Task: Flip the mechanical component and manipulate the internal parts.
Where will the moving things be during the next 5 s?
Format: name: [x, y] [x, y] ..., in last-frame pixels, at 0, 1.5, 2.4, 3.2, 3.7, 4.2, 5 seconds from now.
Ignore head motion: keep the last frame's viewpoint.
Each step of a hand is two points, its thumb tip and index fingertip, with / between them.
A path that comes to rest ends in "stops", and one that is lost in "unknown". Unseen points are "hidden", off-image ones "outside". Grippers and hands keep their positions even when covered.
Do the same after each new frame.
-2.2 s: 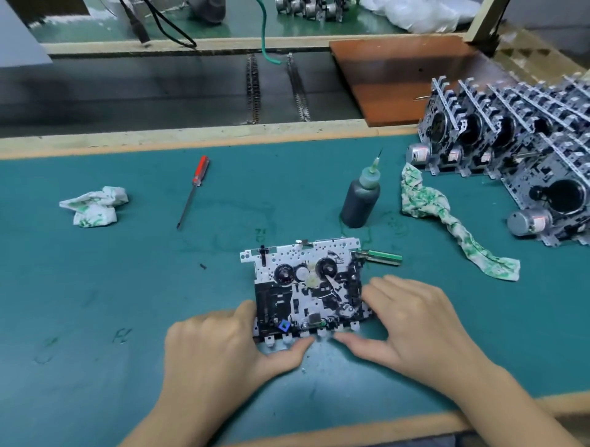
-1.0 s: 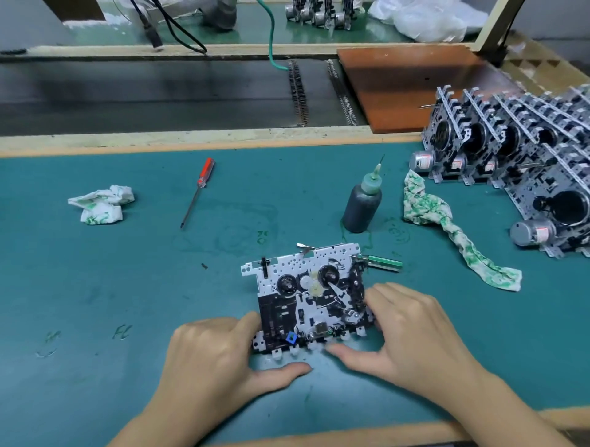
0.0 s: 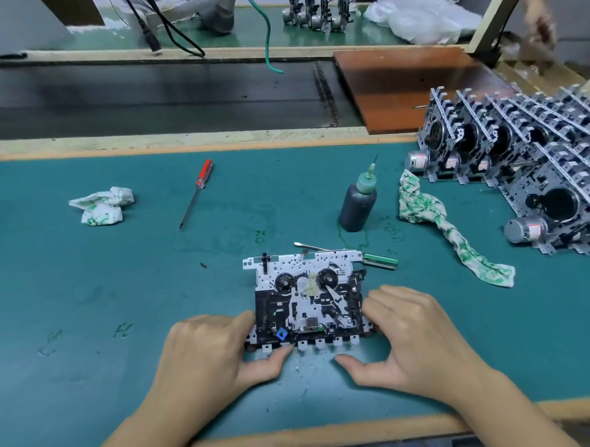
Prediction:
metal cassette mechanism: [309, 300] [308, 298] [304, 304] [307, 301] [308, 306] [295, 307] [304, 306]
left hand: [291, 329]/[231, 355] [306, 345]/[238, 345] [292, 339]/[235, 354] [306, 342]/[240, 350] [309, 354]/[242, 358] [245, 286]/[226, 342] [300, 283]/[291, 265]
right hand: [336, 351]/[381, 334] [326, 339]/[379, 334] [328, 348]/[379, 332] [332, 352]/[382, 334] [334, 348]/[383, 334] [340, 281]/[370, 343] [324, 338]/[319, 278]

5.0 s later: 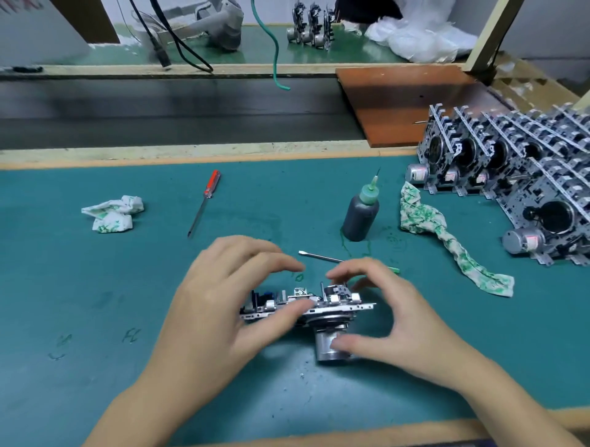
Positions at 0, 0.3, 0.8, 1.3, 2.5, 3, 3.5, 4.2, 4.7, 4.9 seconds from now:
metal cassette mechanism: [312, 312] [316, 309] [317, 309] [322, 312] stops
left hand: [309, 289]/[298, 272] [325, 293]/[329, 287] [319, 285]/[329, 283] [328, 299]/[340, 283] [324, 297]/[337, 275] [324, 295]/[336, 270] [323, 298]/[335, 279] [324, 295]/[339, 275] [327, 295]/[340, 274] [334, 302]/[341, 277]
right hand: [331, 344]/[325, 285] [325, 324]/[323, 291] [323, 328]/[320, 287] [318, 328]/[321, 296] [335, 332]/[324, 281] [376, 307]/[348, 293] [320, 331]/[319, 296] [324, 332]/[322, 291] [370, 310]/[352, 303] [383, 289]/[360, 270]

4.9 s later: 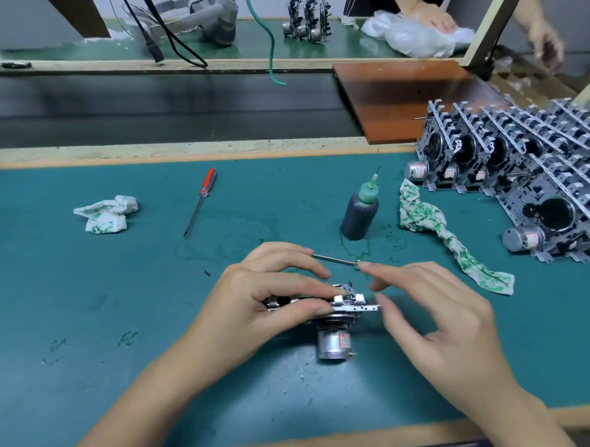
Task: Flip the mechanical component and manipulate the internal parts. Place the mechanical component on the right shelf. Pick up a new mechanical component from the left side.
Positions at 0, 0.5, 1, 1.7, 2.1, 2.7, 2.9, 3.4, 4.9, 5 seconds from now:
metal cassette mechanism: [323, 312] [319, 310] [388, 315] [514, 215] [502, 204] [508, 210] stops
metal cassette mechanism: hidden hidden hidden hidden hidden hidden hidden outside [283, 298] [285, 297]
long green-stained white rag: [445, 234] [445, 234] [445, 234] [417, 215] [418, 229] stops
left hand: [334, 304]/[341, 278] [332, 304]/[346, 285] [413, 241]/[421, 240] [476, 258]/[456, 227] [486, 261]/[501, 210] [326, 213]/[342, 233] [190, 208]/[195, 232] outside [284, 362]/[278, 240] [289, 364]/[280, 239]
right hand: [383, 290]/[360, 270] [372, 298]/[356, 295] [388, 305]/[425, 311] [527, 174]/[559, 215] [525, 163]/[543, 185] [310, 172]/[332, 198] [162, 169]/[186, 185] outside [301, 321]/[305, 310] [302, 318]/[311, 313]

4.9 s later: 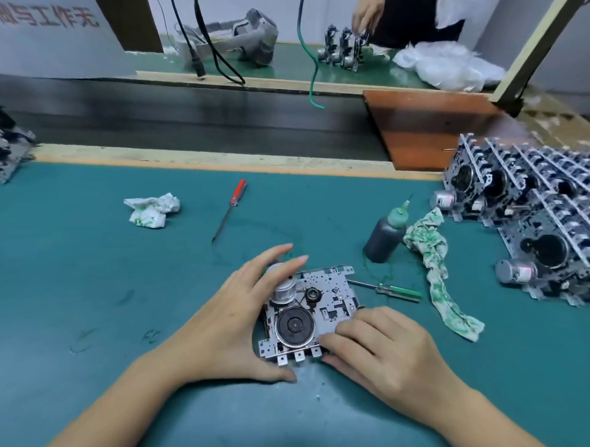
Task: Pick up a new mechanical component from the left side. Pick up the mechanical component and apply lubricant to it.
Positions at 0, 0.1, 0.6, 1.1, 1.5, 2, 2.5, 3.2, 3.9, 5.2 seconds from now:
metal cassette mechanism: [307, 313] [309, 313] [323, 304] [323, 304] [325, 301] [333, 303] [332, 304] [331, 308] [330, 308] [327, 256]
dark lubricant bottle with green nozzle: [386, 236] [386, 236] [386, 236] [386, 236] [386, 236] [386, 236] [411, 215] [390, 241] [380, 242] [469, 217]
left hand: [303, 379]/[308, 256] [307, 382]/[310, 255] [314, 368]/[304, 240] [314, 353]/[309, 253] [319, 367]/[314, 257] [323, 348]/[311, 245] [322, 299]/[315, 264] [321, 291]/[329, 261] [321, 291]/[328, 259] [305, 226]/[320, 233]
right hand: [322, 339]/[326, 328] [324, 337]/[332, 333] [329, 337]/[340, 334] [333, 334]/[342, 335] [327, 340]/[338, 328] [385, 251]/[419, 218] [402, 209]/[405, 198] [386, 216]/[380, 236] [371, 222]/[373, 240] [501, 193]/[464, 206]

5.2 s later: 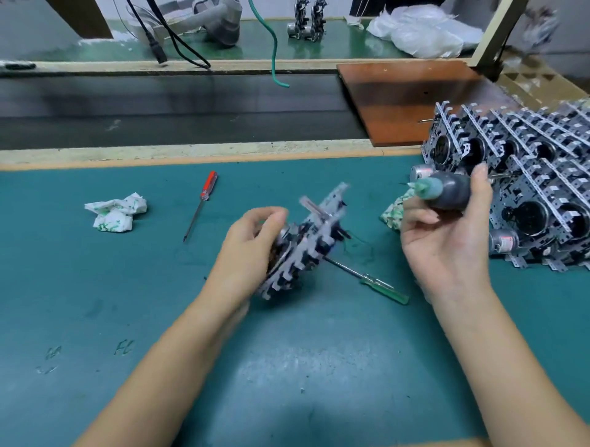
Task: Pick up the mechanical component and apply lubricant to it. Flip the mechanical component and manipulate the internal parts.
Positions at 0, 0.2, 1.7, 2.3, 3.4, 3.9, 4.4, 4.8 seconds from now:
metal cassette mechanism: [302, 244] hidden [281, 260] [309, 273] [302, 284] [277, 263] [255, 248] [278, 266]
dark lubricant bottle with green nozzle: [444, 191] [413, 205] [371, 228] [364, 209] [359, 214] stops
green-handled screwdriver: [367, 279] [367, 279] [367, 279] [367, 279] [367, 279] [367, 279] [333, 266] [362, 301]
right hand: [475, 162]/[439, 179] [444, 172]/[408, 186] [374, 200]/[359, 219] [348, 214]/[369, 195] [315, 318]/[297, 230] [289, 293]/[264, 296] [335, 262]/[343, 263] [318, 267]/[333, 296]

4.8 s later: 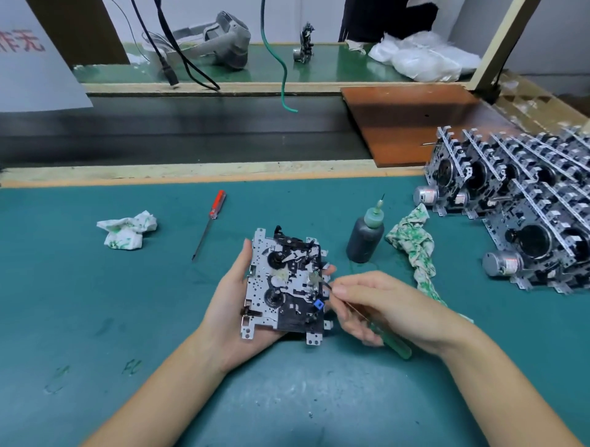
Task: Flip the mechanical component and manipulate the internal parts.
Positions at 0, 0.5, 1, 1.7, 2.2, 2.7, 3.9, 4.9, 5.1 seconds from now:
metal cassette mechanism: [286, 286] [290, 290] [295, 291] [296, 288] [290, 284] [300, 331] [321, 321] [326, 330] [327, 329]
green-handled screwdriver: [371, 324] [371, 327] [375, 332] [386, 335] [394, 308] [382, 298] stops
left hand: [255, 239]/[317, 261] [266, 244]/[323, 267] [269, 243]/[324, 267] [264, 242]/[322, 265] [265, 239]/[325, 262] [299, 256]/[328, 309] [322, 395]/[253, 377] [317, 403]/[272, 379] [309, 377]/[250, 380]
right hand: [327, 288]/[342, 319] [319, 296]/[337, 335] [321, 293]/[359, 336] [330, 289]/[369, 334] [349, 260]/[359, 313] [342, 356]/[354, 310] [345, 355]/[388, 344] [350, 365]/[395, 350] [352, 356]/[393, 347]

